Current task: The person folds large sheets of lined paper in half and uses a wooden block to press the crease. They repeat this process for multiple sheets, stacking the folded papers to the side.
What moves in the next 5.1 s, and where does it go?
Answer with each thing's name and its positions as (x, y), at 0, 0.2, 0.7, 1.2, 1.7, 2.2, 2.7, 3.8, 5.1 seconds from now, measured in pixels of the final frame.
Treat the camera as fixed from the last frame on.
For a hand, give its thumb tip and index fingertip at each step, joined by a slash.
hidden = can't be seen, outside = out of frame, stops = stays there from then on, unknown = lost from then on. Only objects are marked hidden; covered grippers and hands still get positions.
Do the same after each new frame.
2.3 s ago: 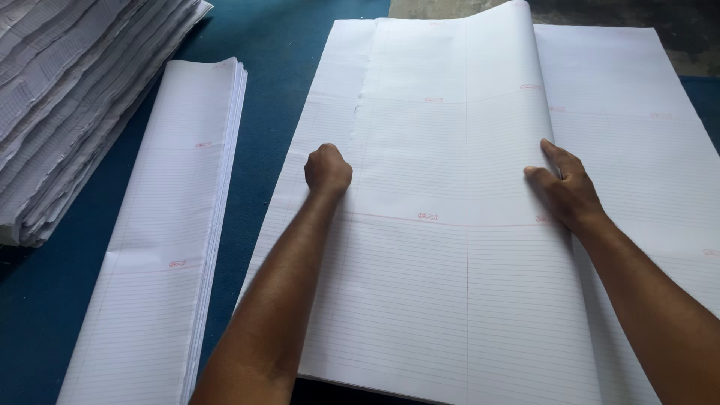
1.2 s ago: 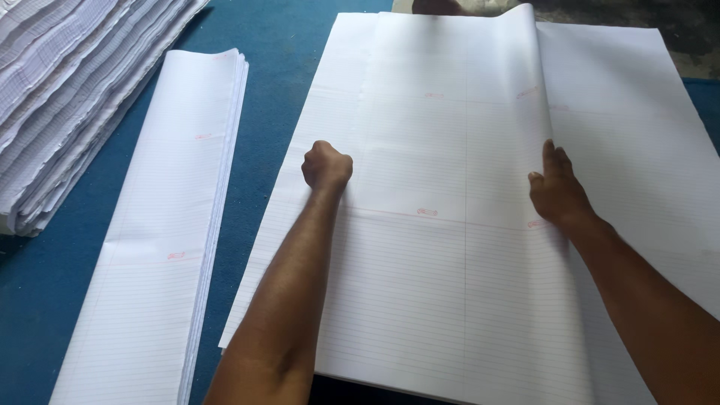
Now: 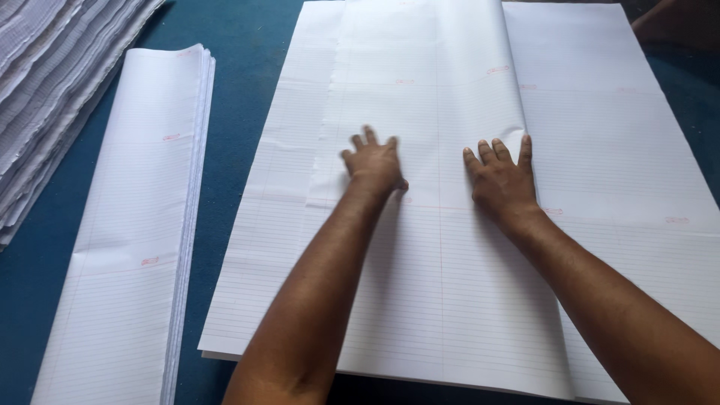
dark wooden block: hidden hidden hidden hidden hidden hidden outside (672, 185) (583, 195)
left hand: (405, 189)/(392, 136) (411, 175)/(429, 155) (451, 200)/(429, 144) (450, 198)/(431, 146) (448, 199)/(428, 147) (448, 199)/(429, 148) (448, 198)/(428, 148) (450, 199)/(431, 145) (453, 197)/(435, 142)
right hand: (486, 170)/(468, 148) (486, 172)/(479, 148) (488, 166)/(495, 146) (581, 180)/(588, 172) (692, 203)/(695, 205) (708, 262)/(717, 255) (699, 296)/(715, 288) (647, 157)/(656, 151) (572, 164)/(561, 177)

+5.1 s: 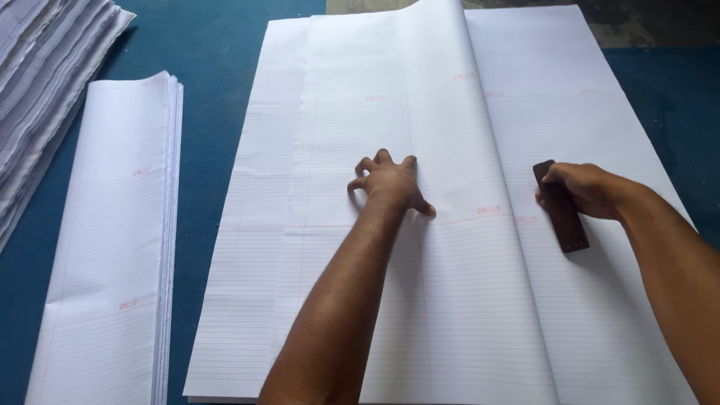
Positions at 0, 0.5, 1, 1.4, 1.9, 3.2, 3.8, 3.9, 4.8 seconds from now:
dark wooden block: (560, 206) (564, 209) (557, 196) (555, 203) (556, 197) (483, 175) (481, 153) stops
left hand: (433, 217)/(412, 162) (430, 217)/(403, 147) (432, 218)/(400, 152) (431, 208)/(401, 144) (418, 189)/(400, 142) (419, 192)/(407, 134) (417, 194)/(405, 136) (417, 194)/(406, 135) (418, 194)/(401, 129)
right hand: (547, 176)/(538, 188) (545, 180)/(541, 182) (581, 168)/(589, 159) (585, 185)/(586, 161) (578, 205)/(565, 195) (484, 185)/(475, 165) (482, 162)/(472, 145) (480, 162)/(471, 144) (499, 166)/(502, 159)

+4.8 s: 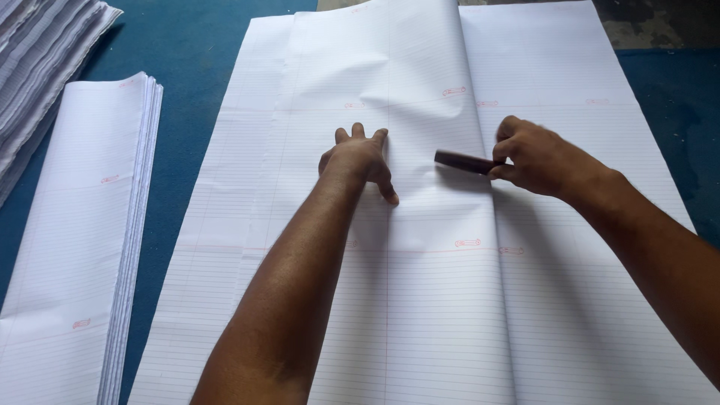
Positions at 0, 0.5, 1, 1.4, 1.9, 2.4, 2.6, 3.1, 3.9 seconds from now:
dark wooden block: (471, 164) (475, 174) (483, 176) (477, 138) (473, 99) (470, 77) (469, 70) (464, 50) (463, 25)
right hand: (486, 176)/(490, 168) (483, 188)/(467, 165) (485, 188)/(478, 163) (479, 151)/(473, 127) (475, 108)/(472, 89) (471, 86)/(470, 66) (471, 80)/(471, 60) (466, 60)/(468, 39) (464, 35)/(468, 16)

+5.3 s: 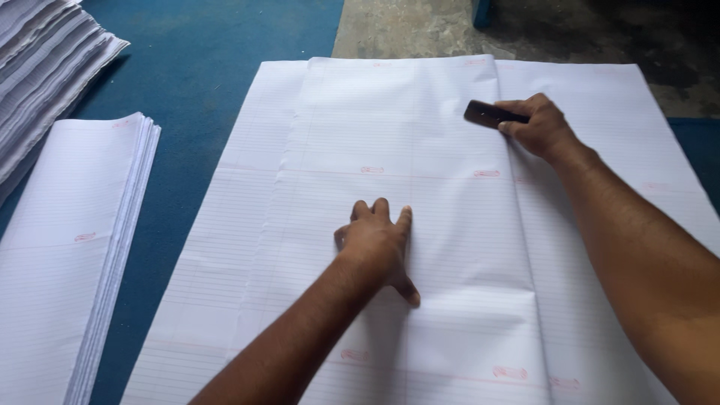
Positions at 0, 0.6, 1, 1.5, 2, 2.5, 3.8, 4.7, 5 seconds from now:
large folded lined paper sheets: (396, 306) (390, 298) (386, 298) (383, 299) (387, 306) (382, 293) (379, 300) (374, 306) (370, 310)
dark wooden block: (497, 116) (500, 158) (501, 193) (502, 226) (511, 267) (514, 311) (518, 360) outside outside
left hand: (416, 311)/(403, 210) (414, 304)/(401, 210) (412, 304)/(410, 221) (409, 308)/(410, 240) (419, 328)/(408, 245) (415, 313)/(408, 240) (377, 383)/(383, 302) (374, 380)/(376, 308) (371, 382)/(368, 313)
right hand: (498, 128)/(494, 107) (502, 169)/(497, 148) (502, 204)/(497, 181) (507, 239)/(498, 214) (515, 281)/(504, 253) (519, 330)/(506, 297) (524, 378)/(512, 343) outside outside

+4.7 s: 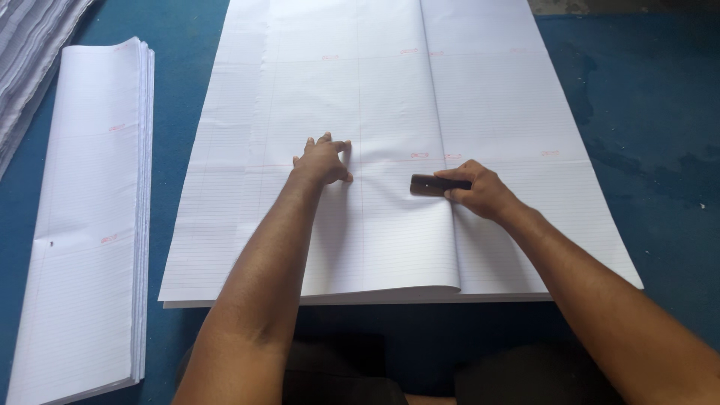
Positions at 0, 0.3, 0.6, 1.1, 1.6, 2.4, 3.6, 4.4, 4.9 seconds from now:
large folded lined paper sheets: (347, 135) (344, 135) (344, 134) (344, 133) (345, 130) (348, 133) (350, 129) (356, 133) (391, 131)
dark wooden block: (441, 187) (441, 204) (448, 222) (452, 256) (456, 275) (483, 231) hidden hidden (528, 178)
left hand: (350, 181)/(349, 142) (349, 180)/(343, 143) (351, 178)/(339, 146) (349, 178)/(338, 149) (349, 177)/(336, 146) (351, 179)/(338, 150) (261, 140)/(246, 133) (258, 130)/(254, 126) (289, 133)/(288, 129)
right hand: (445, 195)/(436, 179) (446, 213)/(435, 197) (452, 228)/(438, 214) (458, 261)/(438, 246) (461, 279)/(442, 265) (481, 232)/(472, 210) (473, 129)/(483, 115) (430, 111)/(437, 115) (457, 90)/(460, 91)

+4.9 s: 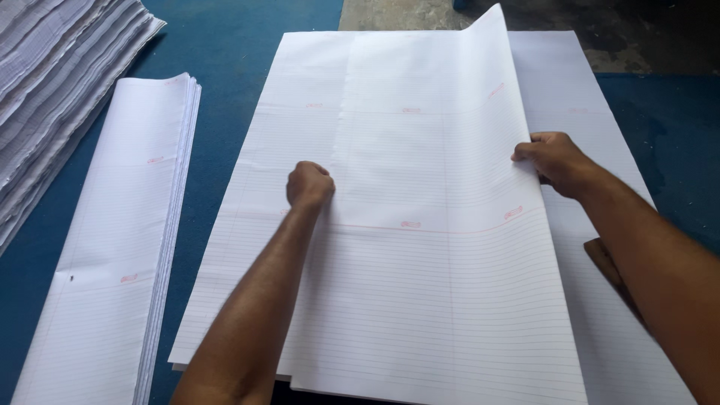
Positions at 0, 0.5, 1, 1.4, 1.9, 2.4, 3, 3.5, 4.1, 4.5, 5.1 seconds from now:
large folded lined paper sheets: (436, 191) (417, 192) (412, 192) (409, 192) (402, 192) (398, 190) stops
left hand: (328, 184)/(328, 180) (337, 186)/(337, 182) (341, 186)/(341, 180) (341, 181)/(344, 179) (349, 177)/(345, 178) (353, 175)/(347, 180) (351, 175)/(346, 178) (351, 176)/(347, 182) (351, 177)/(345, 180) (350, 176)/(342, 181) (344, 178)/(338, 177)
right hand: (514, 156)/(515, 154) (435, 137)/(459, 138) (437, 170)/(436, 147) (427, 169)/(452, 146) (410, 170)/(435, 142) (396, 170)/(422, 144) (397, 170)/(420, 145) (398, 170)/(419, 146) (395, 174)/(415, 150) stops

